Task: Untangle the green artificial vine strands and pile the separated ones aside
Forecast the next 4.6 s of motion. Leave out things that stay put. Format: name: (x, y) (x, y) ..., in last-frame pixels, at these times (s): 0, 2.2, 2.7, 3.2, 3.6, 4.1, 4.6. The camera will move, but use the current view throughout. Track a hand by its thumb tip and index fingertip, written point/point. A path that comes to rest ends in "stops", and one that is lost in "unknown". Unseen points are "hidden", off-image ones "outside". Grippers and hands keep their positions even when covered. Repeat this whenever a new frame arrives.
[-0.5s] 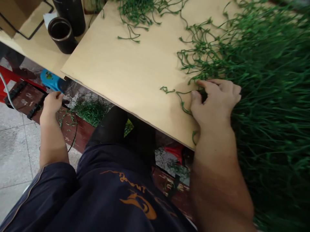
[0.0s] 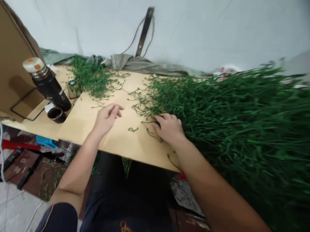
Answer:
small bunch of green vine sprigs: hidden (82, 93) (84, 90) (156, 34) (164, 74) (146, 84) (149, 81)
left hand: (117, 107)/(121, 111) (135, 102)/(137, 107) unknown
right hand: (154, 122)/(154, 117) (109, 44)/(119, 31) (87, 88)/(87, 88) (144, 55)/(139, 64) (158, 78)/(160, 89) (152, 80)/(149, 85) (158, 76)/(150, 87)

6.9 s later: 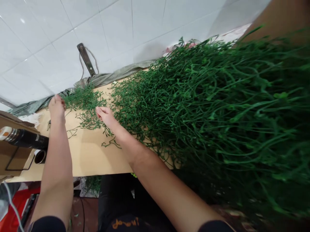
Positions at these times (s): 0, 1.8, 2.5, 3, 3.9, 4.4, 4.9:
small bunch of green vine sprigs: (91, 118) (102, 110) (92, 116) (82, 124) (92, 125) (87, 128) (92, 123)
right hand: (94, 105)/(99, 117) (102, 100)/(100, 106) (94, 106)/(93, 110) (87, 119)/(86, 123) (88, 121)/(91, 120) (88, 126)/(93, 129) (91, 120)/(94, 123)

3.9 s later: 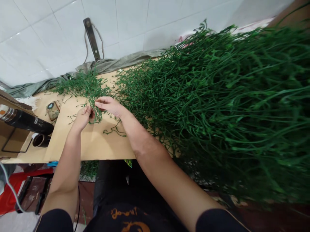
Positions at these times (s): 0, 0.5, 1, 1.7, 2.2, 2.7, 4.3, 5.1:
small bunch of green vine sprigs: (95, 111) (89, 114) (94, 110) (93, 115) (90, 117) hidden (101, 105) (99, 99)
left hand: (93, 106)/(93, 115) (78, 101)/(83, 103) (83, 94)/(89, 96) (84, 91)/(88, 99) unknown
right hand: (92, 106)/(95, 106) (91, 112)/(96, 115) (94, 106)/(97, 109) (88, 109)/(93, 114) (86, 114)/(90, 118) unknown

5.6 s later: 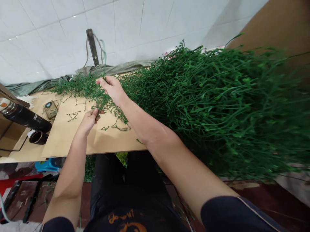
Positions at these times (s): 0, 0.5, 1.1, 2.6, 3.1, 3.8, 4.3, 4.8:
small bunch of green vine sprigs: (101, 98) (101, 108) (91, 111) hidden hidden hidden hidden hidden
long branching green vine strand: hidden hidden hidden (135, 86) (135, 91) (113, 112) (112, 68) (134, 82)
left hand: (100, 108)/(101, 115) (107, 118)/(106, 122) (107, 120)/(109, 125) (94, 104)/(94, 104) (102, 99)/(102, 103) (101, 106)/(102, 114) (109, 113)/(110, 117) (107, 86)/(106, 87)

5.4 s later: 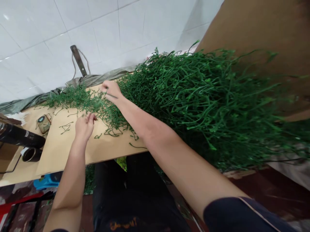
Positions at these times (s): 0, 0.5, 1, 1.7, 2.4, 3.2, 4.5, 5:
long branching green vine strand: (104, 98) (122, 110) (116, 113) (128, 113) (132, 105) (130, 126) (136, 76) (133, 100)
left hand: (93, 115)/(95, 123) (98, 110)/(95, 105) (104, 111)/(100, 119) (95, 103)/(99, 106) (91, 100)/(96, 107) (72, 100)/(77, 108) (96, 110)/(97, 124) (94, 106)/(95, 120)
right hand: (101, 87)/(105, 91) (97, 93)/(102, 98) (102, 91)/(106, 95) (101, 95)/(106, 100) (102, 92)/(108, 96) (106, 101)/(110, 109) (115, 75)/(116, 84) (101, 94)/(101, 101)

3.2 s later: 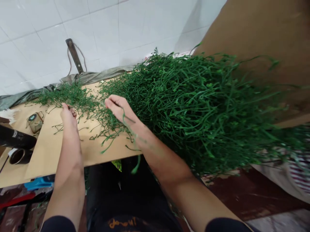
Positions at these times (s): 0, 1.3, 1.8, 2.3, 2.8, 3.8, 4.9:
long branching green vine strand: (127, 128) (135, 75) (131, 101) (128, 119) (122, 114) (137, 97) (99, 111)
left hand: (66, 97)/(71, 106) (92, 110)/(93, 125) (89, 106)/(91, 120) (92, 106)/(92, 121) (99, 111)/(99, 123) (100, 113)/(101, 111) (89, 106)/(91, 114)
right hand: (103, 100)/(107, 109) (113, 73)/(114, 82) (98, 93)/(98, 100) (98, 109)/(96, 112) (97, 95)/(98, 102) (99, 93)/(104, 99) (101, 114)/(103, 119)

